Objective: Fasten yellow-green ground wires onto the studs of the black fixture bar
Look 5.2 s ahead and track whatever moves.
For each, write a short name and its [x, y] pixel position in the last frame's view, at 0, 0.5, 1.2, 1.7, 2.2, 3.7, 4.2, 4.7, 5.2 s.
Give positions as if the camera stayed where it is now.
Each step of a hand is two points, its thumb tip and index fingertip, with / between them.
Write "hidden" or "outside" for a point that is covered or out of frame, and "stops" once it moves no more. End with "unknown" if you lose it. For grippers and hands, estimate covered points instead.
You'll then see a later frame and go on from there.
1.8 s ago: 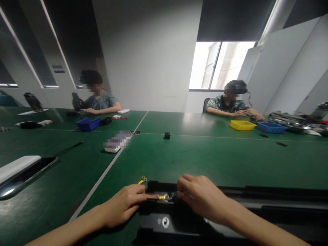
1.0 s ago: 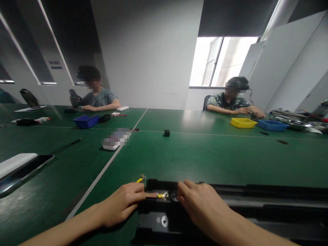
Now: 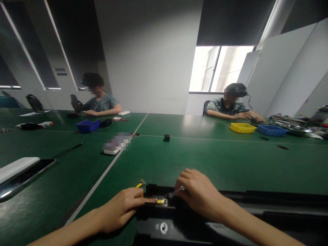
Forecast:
small silver wrench: [175, 192] [177, 192] [176, 193] [176, 196] [176, 201] [171, 196] [171, 194] [167, 192] [167, 191]
right hand: [180, 192]/[179, 192] [178, 193]/[177, 192] [178, 196]/[178, 191] [178, 198]/[181, 195] [178, 200]/[180, 199] [179, 193]/[178, 196] [176, 191]/[178, 194] [168, 191]/[175, 191] [170, 190]/[173, 189]

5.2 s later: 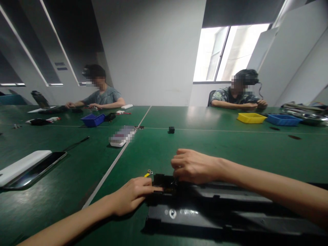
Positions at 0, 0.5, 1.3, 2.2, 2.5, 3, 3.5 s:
small silver wrench: [175, 180] [174, 181] [174, 185] [174, 186] stops
right hand: [178, 179]/[181, 179] [177, 180]/[183, 178] [180, 182]/[184, 185] [183, 185]/[185, 189] [181, 184]/[186, 190] [182, 186]/[186, 191] [183, 185]/[185, 191]

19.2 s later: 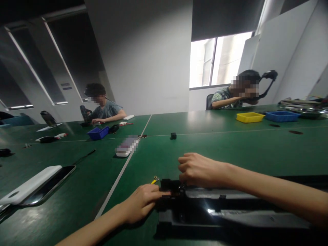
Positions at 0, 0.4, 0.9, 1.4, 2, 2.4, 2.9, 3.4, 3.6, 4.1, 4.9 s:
right hand: [186, 185]/[190, 184] [186, 187]/[194, 187] [187, 187]/[188, 187] [188, 189]/[187, 187] [189, 190]/[192, 187] [188, 190]/[191, 188] [190, 190]/[189, 188] [187, 190]/[187, 190] [191, 190]/[189, 189] stops

